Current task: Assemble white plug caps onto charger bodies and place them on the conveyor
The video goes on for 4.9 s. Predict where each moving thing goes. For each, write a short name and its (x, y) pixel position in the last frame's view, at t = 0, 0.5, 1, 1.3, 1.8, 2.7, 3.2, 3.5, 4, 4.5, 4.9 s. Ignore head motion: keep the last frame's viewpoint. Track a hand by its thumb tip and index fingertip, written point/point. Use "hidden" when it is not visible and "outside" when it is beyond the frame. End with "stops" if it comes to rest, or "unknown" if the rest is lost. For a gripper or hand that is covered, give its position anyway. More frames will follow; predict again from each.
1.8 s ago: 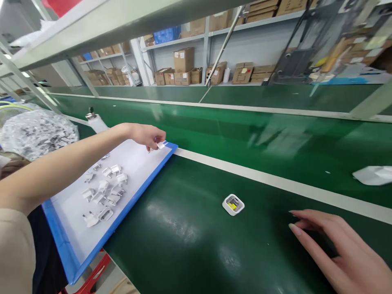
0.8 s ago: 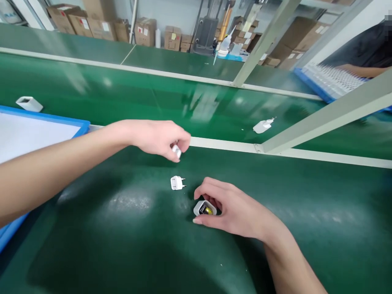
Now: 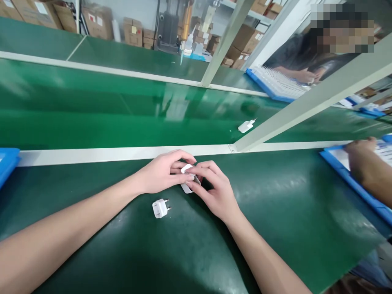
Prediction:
white charger body: (187, 186) (199, 190) (201, 191) (195, 179) (195, 179) (188, 177) (187, 178) (186, 179) (183, 176) (181, 177) (180, 179)
white plug cap: (187, 170) (199, 180) (232, 172) (230, 175) (211, 175) (193, 177) (190, 178) (188, 179) (185, 174) (183, 176) (184, 179)
left hand: (195, 180)/(196, 165) (198, 197)/(207, 169) (201, 200)/(207, 165) (196, 188)/(198, 169) (197, 185)/(197, 177) (197, 184)/(197, 177) (196, 185)/(198, 174) stops
right hand: (188, 182)/(185, 171) (197, 173)/(197, 172) (225, 164)/(227, 163) (215, 172)/(229, 160) (210, 172)/(211, 164) (199, 179)/(197, 175) (198, 178)/(197, 175) (200, 177)/(196, 177) (199, 177)/(195, 177) (197, 177)/(195, 180) (197, 177)/(198, 172)

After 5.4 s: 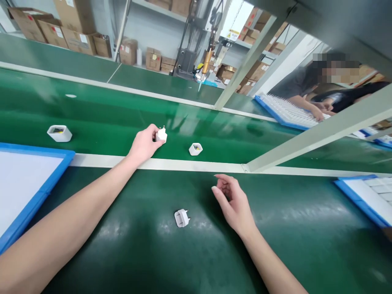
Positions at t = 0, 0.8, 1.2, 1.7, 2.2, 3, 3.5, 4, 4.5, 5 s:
white charger body: (159, 137) (295, 161) stops
white plug cap: (162, 134) (229, 152) stops
white plug cap: (181, 218) (181, 218) (175, 217) (217, 183) (207, 186) (201, 187) (202, 187) (200, 188) (200, 188) (158, 135)
white charger body: (195, 149) (193, 186) (190, 187) (194, 187) (199, 193) (194, 189) (194, 189) (193, 188) (193, 189) (155, 138)
left hand: (163, 141)/(160, 136) (174, 147)/(174, 131) (173, 145)/(173, 131) (197, 197)/(194, 188) (202, 201)/(204, 193) (201, 197)/(192, 191) (201, 198)/(191, 191) (201, 198)/(192, 191) (200, 198)/(192, 192) (163, 140)/(159, 137)
right hand: (215, 185)/(216, 174) (193, 190)/(195, 173) (173, 226)/(173, 213) (218, 186)/(221, 185) (203, 190)/(208, 177) (197, 187)/(200, 185) (200, 185)/(201, 186) (198, 187)/(199, 186) (195, 191)/(200, 186) (206, 154)/(214, 142)

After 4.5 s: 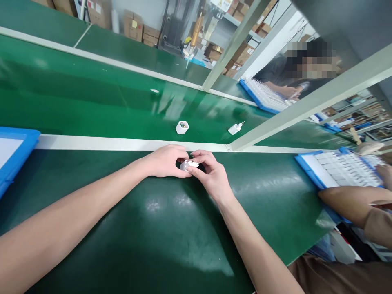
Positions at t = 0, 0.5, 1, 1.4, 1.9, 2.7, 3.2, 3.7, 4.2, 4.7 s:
white plug cap: (191, 165) (146, 110) (224, 123) stops
white charger body: (184, 167) (142, 114) (219, 127) stops
white charger body: (182, 127) (182, 127) (171, 152) (157, 166) (158, 177) (178, 154) (179, 159) (179, 159) (179, 159) (179, 163)
white plug cap: hidden hidden outside outside (164, 164) (188, 152) (188, 155) (188, 156) (188, 156) (188, 161)
left hand: (190, 174)/(183, 170) (151, 120)/(147, 116) (108, 120)/(105, 103) outside (174, 180)/(169, 161) (189, 163)/(185, 143) (190, 167)/(186, 154) (190, 168)/(186, 155) (190, 168)/(186, 155) (191, 169)/(187, 158)
right hand: (186, 168)/(190, 164) (196, 133)/(204, 121) (168, 154)/(164, 142) (160, 160)/(160, 136) (167, 171)/(163, 160) (186, 152)/(186, 153) (189, 154)/(188, 156) (190, 155)/(188, 159) (190, 155)/(189, 160) (189, 164)/(184, 158)

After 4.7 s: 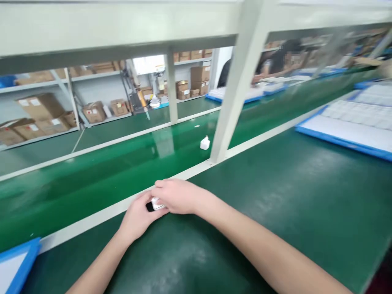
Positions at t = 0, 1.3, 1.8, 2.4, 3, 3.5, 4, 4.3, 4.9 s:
white charger body: (154, 206) (128, 190) (158, 165) stops
white plug cap: (157, 202) (139, 181) (171, 156) stops
white plug cap: hidden hidden hidden hidden outside outside (149, 193) (147, 198) (152, 201)
left hand: (166, 207)/(163, 197) (155, 191)/(146, 176) (146, 188)/(138, 175) (107, 191)/(100, 169) outside outside (156, 191)/(148, 190) (148, 186)/(149, 192) (145, 201)/(156, 201)
right hand: (159, 204)/(155, 200) (148, 175)/(155, 173) (154, 160)/(160, 155) (139, 175)/(140, 169) (142, 177)/(143, 177) (142, 178)/(143, 177) (147, 202)/(155, 185) (142, 204)/(148, 191) (152, 201)/(156, 201)

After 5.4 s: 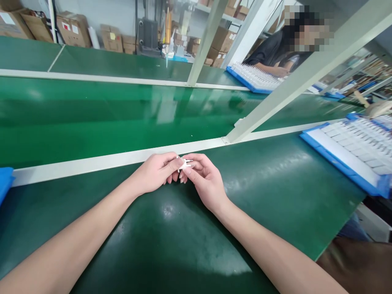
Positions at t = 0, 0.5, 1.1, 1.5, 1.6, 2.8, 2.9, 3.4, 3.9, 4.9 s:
white plug cap: (183, 164) (183, 170) (200, 183) (199, 189) (200, 191) (189, 200) (188, 205) (193, 191) (195, 189) (196, 190)
white plug cap: outside outside outside outside outside (154, 169) (156, 169) (179, 174) (182, 176) (184, 176)
left hand: (185, 158)/(179, 174) (184, 154)/(176, 177) (182, 152)/(179, 171) (113, 165)/(111, 165) outside (152, 154)/(154, 161) (152, 154)/(155, 161) (184, 184)/(172, 167) (187, 185)/(179, 171) (190, 185)/(185, 187)
right hand: (184, 167)/(184, 159) (188, 160)/(192, 174) (194, 160)/(185, 163) (182, 172)/(185, 172) (181, 173)/(183, 174) (178, 177)/(171, 172) (175, 185)/(168, 177) (189, 173)/(181, 170) (189, 166)/(180, 171) (187, 172)/(183, 168)

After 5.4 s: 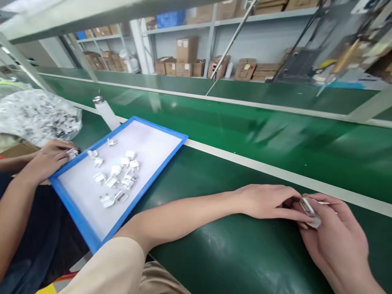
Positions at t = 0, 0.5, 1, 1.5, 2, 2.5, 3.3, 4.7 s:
white plug cap: (314, 222) (319, 223) (324, 223) (312, 225) (316, 231) (331, 233) (331, 229) (343, 232)
white plug cap: (307, 207) (314, 211) (321, 215) (311, 216) (315, 222) (335, 227) (333, 213) hidden
white plug cap: (112, 142) (125, 141) (136, 139) (172, 153) (225, 173) (312, 207) (313, 195) (340, 204)
left hand: (309, 219)/(301, 210) (148, 157)/(154, 143) (138, 151)/(140, 141) (154, 143)/(142, 145) (195, 128)/(182, 130) (299, 172)/(306, 199) (313, 212)/(306, 195) (326, 223)/(327, 194)

